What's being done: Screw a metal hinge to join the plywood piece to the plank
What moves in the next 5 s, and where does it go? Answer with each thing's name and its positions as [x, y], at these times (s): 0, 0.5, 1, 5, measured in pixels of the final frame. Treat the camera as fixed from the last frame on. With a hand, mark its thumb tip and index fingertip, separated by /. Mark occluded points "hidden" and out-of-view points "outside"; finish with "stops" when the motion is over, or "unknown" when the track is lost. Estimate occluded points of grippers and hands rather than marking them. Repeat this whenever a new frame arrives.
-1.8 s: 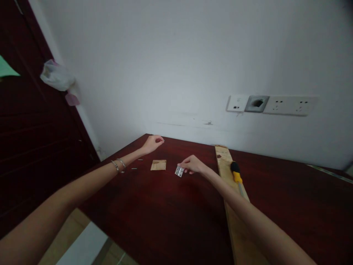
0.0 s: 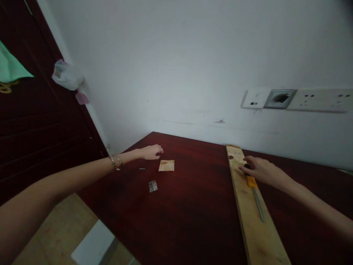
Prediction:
yellow and black screwdriver: [253, 185] [254, 185] [327, 204] [179, 153]
left hand: [158, 157]/[162, 155] [222, 176]/[228, 177] [245, 194]/[266, 209] unknown
right hand: [239, 167]/[243, 163] [248, 176]/[249, 167] [310, 186]/[304, 175] [180, 147]/[183, 147]

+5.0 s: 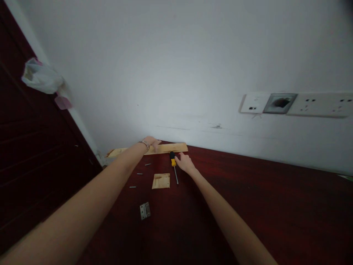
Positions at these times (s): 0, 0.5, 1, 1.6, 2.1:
right hand: [176, 157]/[179, 156] [216, 168]/[215, 165] [241, 186]/[239, 179] [243, 187]/[240, 179] [244, 189]/[241, 181]

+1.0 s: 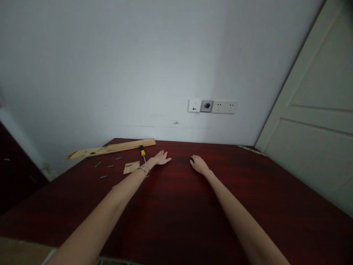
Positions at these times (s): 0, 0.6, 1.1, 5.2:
long wooden plank: [113, 148] [113, 148] [113, 148] [144, 135]
left hand: [171, 159]/[166, 152] [171, 158]/[166, 153] [171, 158]/[166, 153] [105, 139]/[110, 135]
right hand: [191, 160]/[191, 157] [192, 161]/[191, 158] [192, 161]/[191, 158] [169, 143]/[165, 132]

